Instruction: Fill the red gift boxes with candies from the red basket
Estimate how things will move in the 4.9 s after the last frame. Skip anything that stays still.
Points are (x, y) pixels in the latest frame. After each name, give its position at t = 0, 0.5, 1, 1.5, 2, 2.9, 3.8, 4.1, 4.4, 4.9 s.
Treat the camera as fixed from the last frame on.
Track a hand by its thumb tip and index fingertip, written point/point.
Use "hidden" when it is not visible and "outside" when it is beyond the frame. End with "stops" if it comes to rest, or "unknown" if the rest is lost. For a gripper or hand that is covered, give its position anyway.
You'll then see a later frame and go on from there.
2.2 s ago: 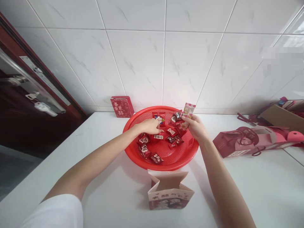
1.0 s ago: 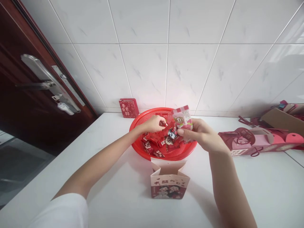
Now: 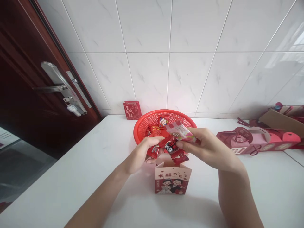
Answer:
bride-and-groom gift box: (172, 177) (172, 177) (172, 177) (172, 177) (178, 178) (174, 180) (166, 170) (163, 172) (163, 172) (180, 172)
pink and white snack packet: (181, 132) (171, 134) (178, 125) (176, 142) (170, 160) (166, 164) (162, 173) (162, 174) hidden hidden
handful of red wrapped candies: (156, 149) (158, 146) (155, 157) (162, 185) (165, 197) (160, 218) (161, 226) outside (163, 221) (161, 187)
left hand: (163, 139)/(167, 149) (166, 140)/(163, 156) (163, 144)/(157, 157) (167, 189)/(161, 197) (168, 205)/(154, 202) (160, 227)/(145, 221) outside outside outside/(148, 223) (173, 174)/(166, 190)
right hand: (177, 142)/(187, 150) (166, 142)/(168, 150) (176, 131)/(175, 138) (171, 148)/(173, 153) (175, 157)/(177, 168) (176, 164)/(175, 171) (170, 167)/(173, 173) (169, 171)/(171, 176) (170, 165)/(169, 173) (178, 172)/(170, 171)

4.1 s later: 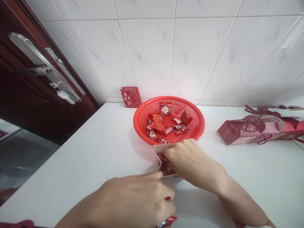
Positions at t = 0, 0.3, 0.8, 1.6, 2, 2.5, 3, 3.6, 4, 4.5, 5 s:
bride-and-groom gift box: (166, 162) (166, 162) (185, 163) (178, 171) (178, 170) (184, 172) (186, 170) (183, 171) (187, 171) (185, 176) (184, 177)
handful of red wrapped candies: (167, 220) (168, 213) (167, 184) (173, 150) (178, 149) (178, 156) (180, 159) (179, 153) (179, 157) (180, 168) (181, 176)
left hand: (164, 227)/(154, 224) (170, 227)/(153, 218) (181, 171)/(173, 187) (173, 147)/(180, 135) (175, 149)/(184, 136) (178, 159)/(187, 142) (178, 173)/(179, 171) (184, 153)/(188, 153) (186, 163)/(192, 153) (174, 176)/(181, 169) (175, 171)/(177, 166)
right hand: (173, 162)/(175, 167) (174, 157)/(174, 165) (184, 164)/(175, 164) (182, 154)/(186, 156) (185, 154)/(182, 156) (187, 152)/(182, 160) (199, 150)/(197, 161) (185, 156)/(191, 159) (196, 152)/(195, 160) (196, 158)/(192, 167) (185, 164)/(182, 169)

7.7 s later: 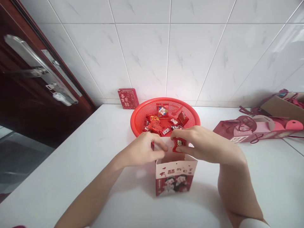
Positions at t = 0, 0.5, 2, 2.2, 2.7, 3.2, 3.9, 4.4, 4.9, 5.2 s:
bride-and-groom gift box: (175, 172) (173, 175) (173, 164) (167, 159) (169, 146) (168, 149) (167, 151) (166, 150) stops
left hand: (162, 153)/(170, 155) (161, 159)/(177, 156) (163, 150)/(171, 145) (151, 133)/(156, 130) (155, 129)/(154, 107) (154, 124)/(154, 116) (151, 126)/(152, 126) (151, 127)/(153, 127) (157, 125)/(155, 133) (157, 124)/(157, 132)
right hand: (180, 145)/(179, 148) (182, 147)/(181, 152) (188, 143)/(185, 133) (181, 139)/(178, 121) (173, 124)/(190, 124) (175, 125)/(186, 124) (176, 126)/(182, 123) (174, 125)/(185, 128) stops

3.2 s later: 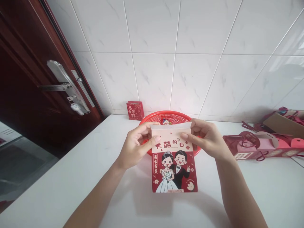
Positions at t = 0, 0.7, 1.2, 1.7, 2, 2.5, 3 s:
bride-and-groom gift box: (173, 160) (173, 162) (172, 161) (173, 157) (172, 159) (173, 160) (180, 159)
left hand: (161, 136)/(161, 129) (159, 138)/(159, 137) (158, 139)/(160, 138) (164, 137)/(162, 144) (164, 136)/(164, 143) (164, 136)/(160, 146) (167, 138)/(171, 142)
right hand: (180, 138)/(190, 137) (182, 138)/(186, 136) (179, 138)/(189, 141) (180, 136)/(187, 140) (181, 136)/(188, 140) (180, 137)/(186, 142) (189, 135)/(194, 143)

